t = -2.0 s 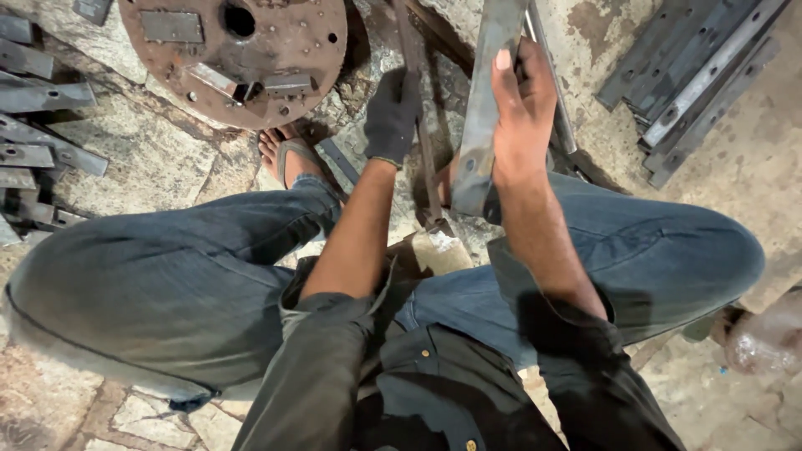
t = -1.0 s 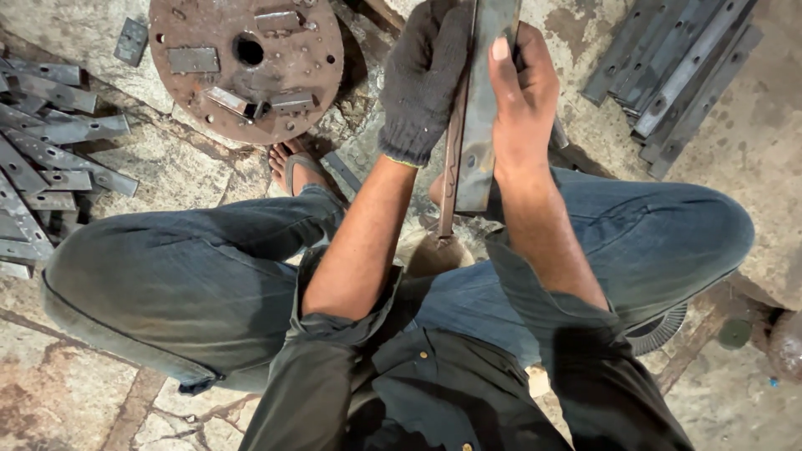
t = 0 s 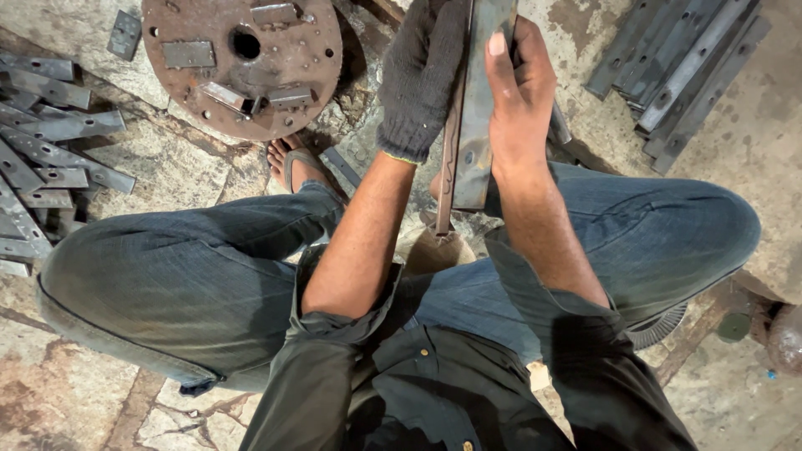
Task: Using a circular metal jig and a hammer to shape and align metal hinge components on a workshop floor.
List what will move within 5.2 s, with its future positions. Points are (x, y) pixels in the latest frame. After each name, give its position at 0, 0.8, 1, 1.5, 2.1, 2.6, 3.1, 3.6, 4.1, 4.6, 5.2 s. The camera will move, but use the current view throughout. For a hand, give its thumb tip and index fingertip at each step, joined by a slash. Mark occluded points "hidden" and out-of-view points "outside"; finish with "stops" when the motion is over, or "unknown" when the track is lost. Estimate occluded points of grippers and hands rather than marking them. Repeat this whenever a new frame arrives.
flat grey steel bar with holes: (482, 73) (481, 74) (476, 72) (462, 65) (309, 86) (295, 88) (294, 88) (295, 80) (292, 104) (293, 111) (293, 97)
thin rusty straightedge rod: (459, 94) (411, 79) (383, 91) (386, 123) stops
blue-headed hammer with metal handle: (560, 125) (560, 125) (560, 125) (560, 125) (489, 36) (485, 23) (341, 55) (311, 63) (313, 88) (320, 93) (315, 87)
left hand: (455, 25)/(458, 3) (408, 40)/(400, 29) (390, 93)/(382, 89) (416, 94)/(449, 115) (321, 114)/(311, 123) (306, 125)/(300, 136) (304, 120)/(301, 132) (308, 134)/(309, 138) (304, 141)/(295, 145) (308, 155)/(283, 148) (301, 128)/(304, 134)
right hand: (498, 42)/(486, 34) (500, 43)/(490, 33) (492, 45)/(485, 40) (471, 50)/(472, 45) (502, 73)/(531, 42) (492, 61)/(511, 56) (364, 99)/(386, 94) (342, 96)/(366, 92) (343, 117)/(370, 111) (346, 118)/(372, 112) (342, 113)/(367, 100)

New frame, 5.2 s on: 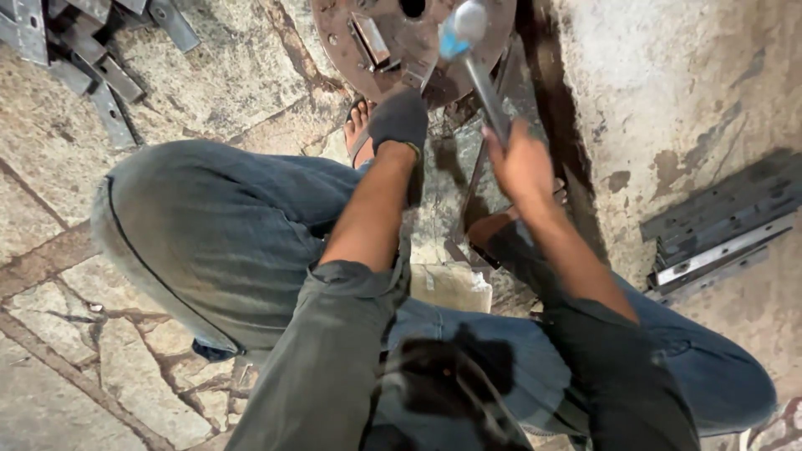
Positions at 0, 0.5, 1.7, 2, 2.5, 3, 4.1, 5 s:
flat grey steel bar with holes: (432, 63) (439, 43) (431, 59) (443, 38) (483, 29) (696, 141) (674, 199) (709, 228)
thin rusty straightedge rod: (482, 157) (482, 157) (482, 157) (482, 157) (482, 157) (482, 157) (497, 170) (670, 246)
blue-headed hammer with metal handle: (485, 90) (509, 91) (492, 88) (594, 95) (668, 155) (723, 248) stops
left hand: (417, 98)/(412, 102) (422, 92)/(414, 97) (406, 126)/(387, 107) (421, 124)/(408, 127) (479, 113)/(468, 110) (560, 160)/(561, 160) (494, 186)/(492, 165) (708, 213)/(714, 203)
right hand: (486, 131)/(513, 134) (488, 130)/(509, 133) (485, 126)/(505, 136) (570, 126)/(589, 138) (633, 149)/(660, 148) (693, 140)/(682, 135) (665, 220)/(647, 225) (704, 244)/(680, 258)

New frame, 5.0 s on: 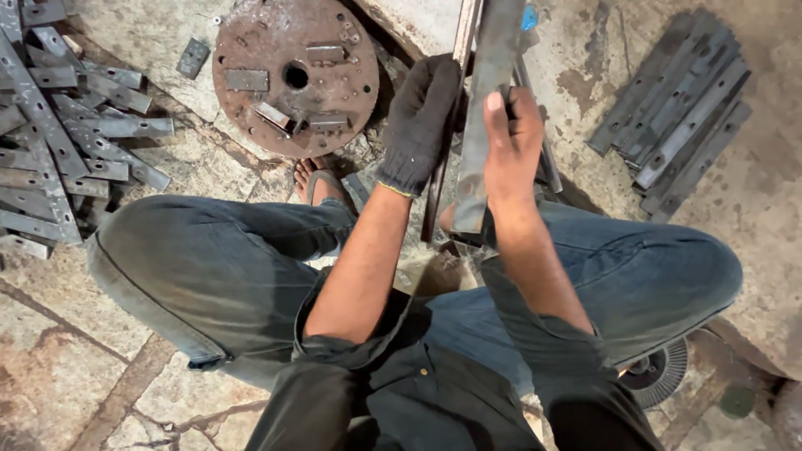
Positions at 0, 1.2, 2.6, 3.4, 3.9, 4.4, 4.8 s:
flat grey steel bar with holes: (489, 85) (473, 88) stops
thin rusty straightedge rod: (452, 106) (447, 115) (449, 117) stops
right hand: (495, 97)/(497, 119) (477, 100)/(476, 117) (477, 100)/(472, 111) (477, 101)/(475, 116) stops

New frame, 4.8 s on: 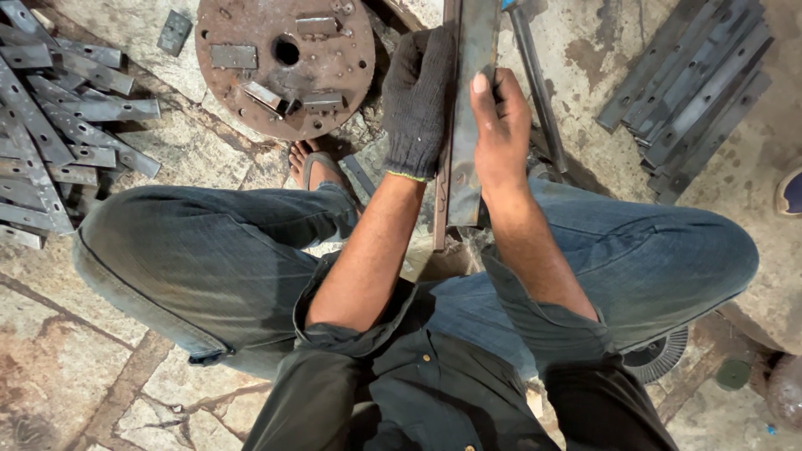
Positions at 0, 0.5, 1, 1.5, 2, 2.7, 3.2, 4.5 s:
flat grey steel bar with holes: (475, 69) (474, 70) (473, 68) (492, 68) (478, 71) stops
right hand: (480, 80)/(474, 98) (478, 80)/(477, 104) (477, 81)/(473, 103) (522, 73)/(491, 83) (479, 84)/(485, 79) (481, 83)/(487, 79) (482, 82)/(485, 77) (477, 83)/(479, 74)

